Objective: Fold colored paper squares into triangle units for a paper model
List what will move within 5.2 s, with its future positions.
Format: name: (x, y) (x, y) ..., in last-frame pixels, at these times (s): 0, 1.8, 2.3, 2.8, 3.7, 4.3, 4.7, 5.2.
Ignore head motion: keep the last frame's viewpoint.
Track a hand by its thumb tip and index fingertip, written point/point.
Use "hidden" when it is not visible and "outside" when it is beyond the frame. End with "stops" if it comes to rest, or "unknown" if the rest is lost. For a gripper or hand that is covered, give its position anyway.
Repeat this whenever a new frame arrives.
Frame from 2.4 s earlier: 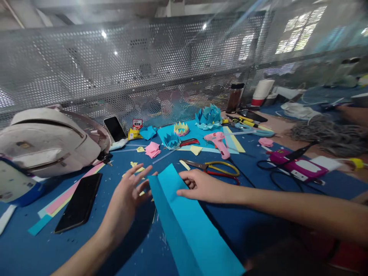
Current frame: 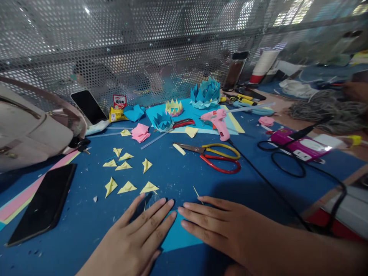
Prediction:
blue paper sheet: (181, 236) (191, 232) (172, 233) (181, 245) (178, 241) (174, 239) (174, 237) (172, 236)
right hand: outside/(181, 227) (150, 230)/(141, 214) (148, 189)/(168, 179) (157, 207)/(163, 184) (157, 189)/(167, 179) (157, 187)/(168, 179) (158, 182)/(169, 178) (160, 201)/(162, 178)

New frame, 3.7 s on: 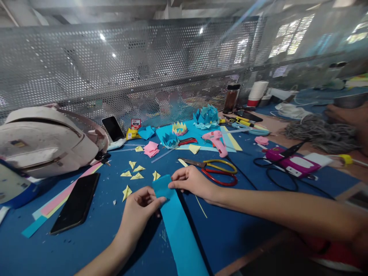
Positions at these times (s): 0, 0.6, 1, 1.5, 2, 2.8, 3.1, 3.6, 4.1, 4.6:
blue paper sheet: (179, 230) (177, 229) (177, 228) (176, 228) (177, 230) (174, 233) (173, 232) (171, 227) (171, 225) (174, 220)
left hand: (170, 194)/(157, 202) (169, 194)/(158, 204) (169, 194)/(158, 205) (169, 193)/(160, 203) (168, 193)/(157, 204) (169, 199)/(159, 210) (168, 198)/(157, 209) (165, 194)/(156, 206) (164, 189)/(155, 202) (162, 187)/(153, 201)
right hand: (165, 189)/(172, 185) (165, 187)/(173, 184) (166, 183)/(174, 184) (167, 198)/(169, 184) (166, 189)/(176, 187) (166, 184)/(184, 187) (165, 190)/(183, 191) (163, 193)/(181, 207) (164, 196)/(185, 211) (165, 199)/(189, 208)

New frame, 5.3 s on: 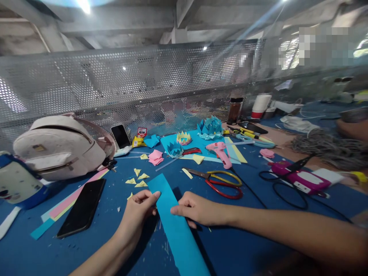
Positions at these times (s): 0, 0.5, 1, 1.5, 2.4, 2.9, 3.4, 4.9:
blue paper sheet: (177, 227) (170, 217) (150, 189) (168, 211) (161, 200) (156, 193) (151, 188) (180, 237)
left hand: (161, 190)/(154, 204) (157, 181)/(148, 193) (133, 167)/(135, 167) (154, 179)/(146, 191) (142, 173)/(143, 173) (136, 169)/(137, 168) (131, 165)/(133, 164) (179, 205)/(166, 215)
right hand: (168, 210)/(191, 227) (168, 206)/(190, 223) (168, 208)/(183, 232) (168, 199)/(186, 210) (167, 205)/(189, 206) (168, 203)/(186, 205) (169, 201)/(185, 214) (171, 191)/(190, 204)

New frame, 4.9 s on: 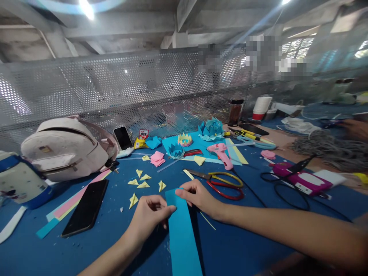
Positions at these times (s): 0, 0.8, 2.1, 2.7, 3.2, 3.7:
blue paper sheet: (182, 236) (180, 229) (188, 226) (196, 222) (191, 227) (185, 226)
left hand: (181, 204)/(168, 214) (170, 195)/(161, 206) (174, 208)/(174, 215) (151, 213)/(142, 227) (178, 221)/(172, 233) (171, 218)/(161, 234)
right hand: (173, 191)/(192, 204) (174, 192)/(188, 203) (179, 211)/(179, 211) (195, 207)/(198, 209) (189, 213)/(189, 215) (184, 210)/(188, 211)

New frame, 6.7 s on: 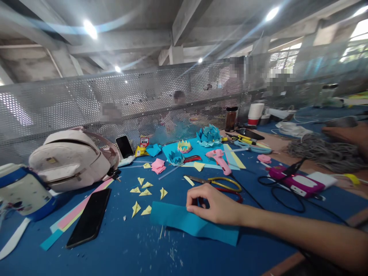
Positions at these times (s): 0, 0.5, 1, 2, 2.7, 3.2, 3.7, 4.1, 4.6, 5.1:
blue paper sheet: (193, 223) (194, 222) (194, 217) (190, 226) (189, 248) (190, 250) (190, 248) (189, 245) (187, 234) (186, 232)
right hand: (188, 208)/(192, 214) (188, 207)/(194, 213) (186, 200)/(195, 206) (175, 198)/(169, 201) (176, 206)/(181, 212) (179, 213)/(184, 217) (177, 212)/(182, 214) (177, 211)/(184, 208) (177, 201)/(179, 198) (178, 191)/(179, 193)

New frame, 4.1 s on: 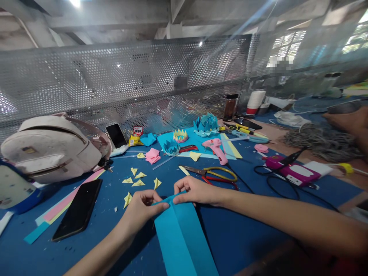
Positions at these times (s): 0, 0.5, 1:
blue paper sheet: (183, 238) (180, 227) (180, 224)
left hand: (173, 203)/(161, 208) (167, 200)/(163, 198) (168, 197)/(167, 192)
right hand: (171, 204)/(179, 200) (171, 193)/(174, 189) (172, 183)/(173, 184)

